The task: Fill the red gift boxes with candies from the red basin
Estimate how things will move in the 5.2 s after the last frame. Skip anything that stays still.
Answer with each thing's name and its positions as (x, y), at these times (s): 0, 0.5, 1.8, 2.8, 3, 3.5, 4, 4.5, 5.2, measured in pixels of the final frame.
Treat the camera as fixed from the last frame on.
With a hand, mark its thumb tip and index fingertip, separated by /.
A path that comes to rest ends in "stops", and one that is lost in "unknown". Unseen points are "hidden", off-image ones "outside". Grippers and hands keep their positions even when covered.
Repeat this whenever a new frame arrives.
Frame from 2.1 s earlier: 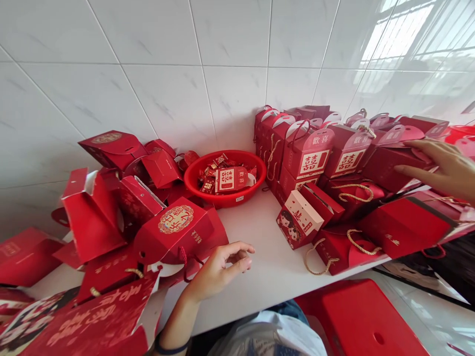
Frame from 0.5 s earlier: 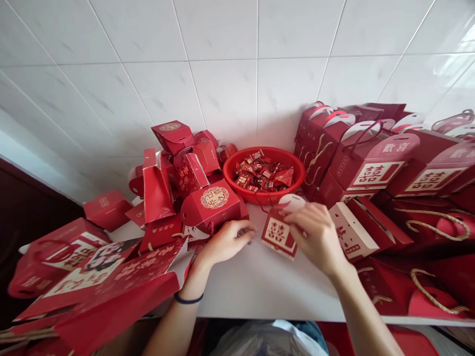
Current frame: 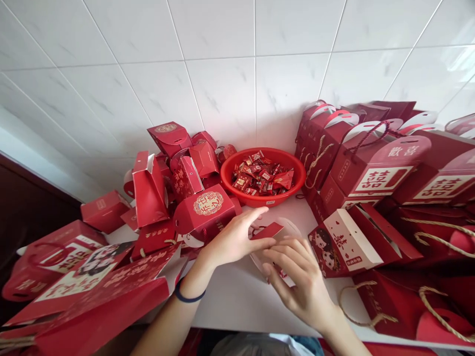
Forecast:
bunch of red candy packets: hidden hidden hidden hidden hidden (269, 185) (273, 151) (305, 184) (314, 212)
left hand: (274, 241)/(269, 209) (255, 218)/(270, 206) (259, 174)/(253, 161) (264, 173)/(266, 168) (269, 163)/(268, 159) (270, 189)/(270, 185) (281, 147)/(284, 149) (313, 185)/(306, 186) (302, 176)/(300, 182)
right hand: (267, 264)/(260, 259) (290, 269)/(285, 255) (291, 232)/(284, 232) (289, 234)/(283, 234) (288, 234)/(283, 235) (289, 234)/(283, 235) (294, 233)/(288, 233) (322, 214)/(316, 199) (323, 207)/(313, 194)

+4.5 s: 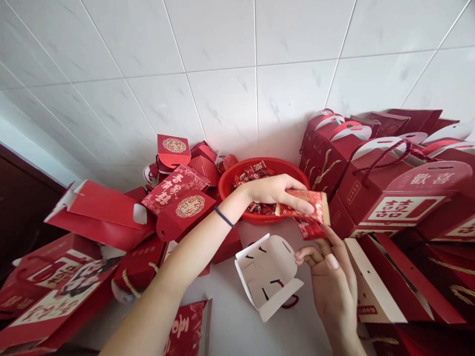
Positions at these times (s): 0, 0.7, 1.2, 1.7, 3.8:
bunch of red candy packets: (306, 211) (318, 245) (319, 249) (318, 252) hidden
left hand: (315, 215)/(307, 212) (304, 197)/(302, 203) (256, 180)/(253, 175) (255, 185)/(252, 179) unknown
right hand: (326, 251)/(320, 227) (328, 241)/(317, 220) (326, 246)/(320, 223) (324, 249)/(318, 226) (281, 253)/(282, 239)

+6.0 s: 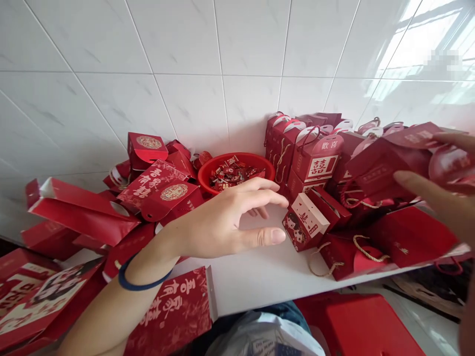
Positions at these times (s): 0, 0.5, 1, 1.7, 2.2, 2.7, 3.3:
small red gift box with double-happiness label: (317, 199) (363, 177) stops
red floral gift bag with white lettering: (174, 311) (174, 311) (174, 311) (163, 324) (238, 207) (242, 219) (253, 222)
left hand: (285, 238)/(290, 211) (253, 212)/(257, 201) (229, 204)/(231, 197) (216, 213)/(222, 205) (200, 208)/(199, 214) unknown

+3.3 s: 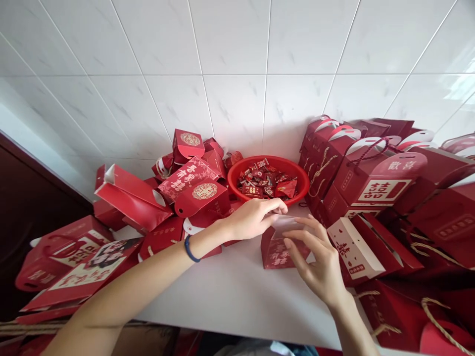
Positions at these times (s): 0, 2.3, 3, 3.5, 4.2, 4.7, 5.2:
red floral gift bag with white lettering: (284, 244) (279, 232) (280, 235) (281, 232) (281, 234) (280, 239) (280, 242)
small red wrapped candies: hidden hidden hidden hidden (275, 157) (283, 209) hidden
left hand: (277, 216)/(287, 217) (264, 182)/(261, 180) (266, 183)/(263, 179) unknown
right hand: (290, 240)/(285, 238) (291, 235)/(283, 222) (292, 235)/(283, 222) (290, 235)/(285, 220) (289, 232)/(287, 218) stops

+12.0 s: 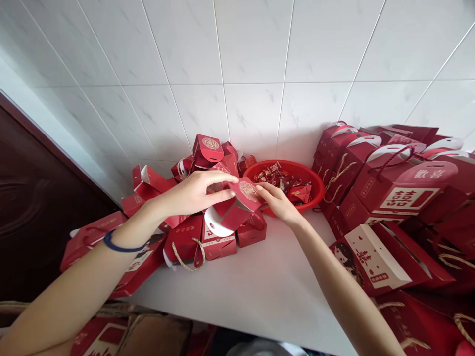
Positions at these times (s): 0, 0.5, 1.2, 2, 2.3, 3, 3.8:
red gift box with round gold emblem: (239, 205) (292, 272) (286, 253) (285, 251) (289, 254) (289, 237) (289, 237)
left hand: (236, 194)/(240, 185) (305, 235)/(295, 240) (275, 238)/(289, 242) (278, 266)/(290, 226) unknown
right hand: (254, 187)/(250, 192) (320, 240)/(305, 240) (312, 242)/(298, 239) (301, 244)/(298, 228) (311, 261)/(305, 235) (311, 236)/(311, 220) (313, 213)/(310, 210)

